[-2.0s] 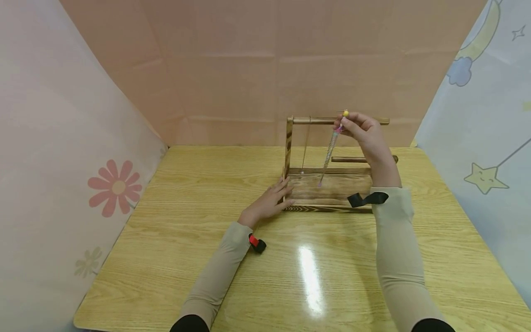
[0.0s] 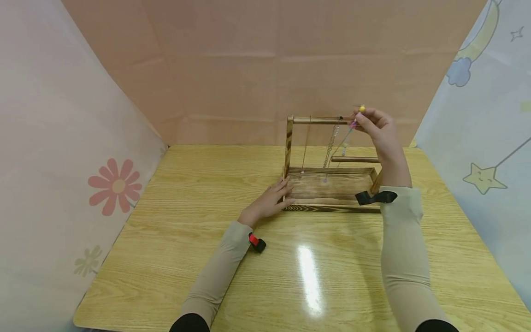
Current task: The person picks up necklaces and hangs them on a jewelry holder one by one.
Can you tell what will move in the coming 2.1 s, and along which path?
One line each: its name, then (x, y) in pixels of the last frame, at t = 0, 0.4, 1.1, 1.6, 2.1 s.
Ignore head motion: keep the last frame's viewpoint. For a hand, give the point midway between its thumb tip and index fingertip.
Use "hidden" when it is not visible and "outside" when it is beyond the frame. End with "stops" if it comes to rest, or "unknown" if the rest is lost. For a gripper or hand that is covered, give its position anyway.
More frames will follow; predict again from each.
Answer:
necklace with colorful beads: (344, 141) (348, 141) (353, 142) (355, 142) (358, 143)
right hand: (362, 113) (365, 113) (366, 115) (370, 115) (374, 115)

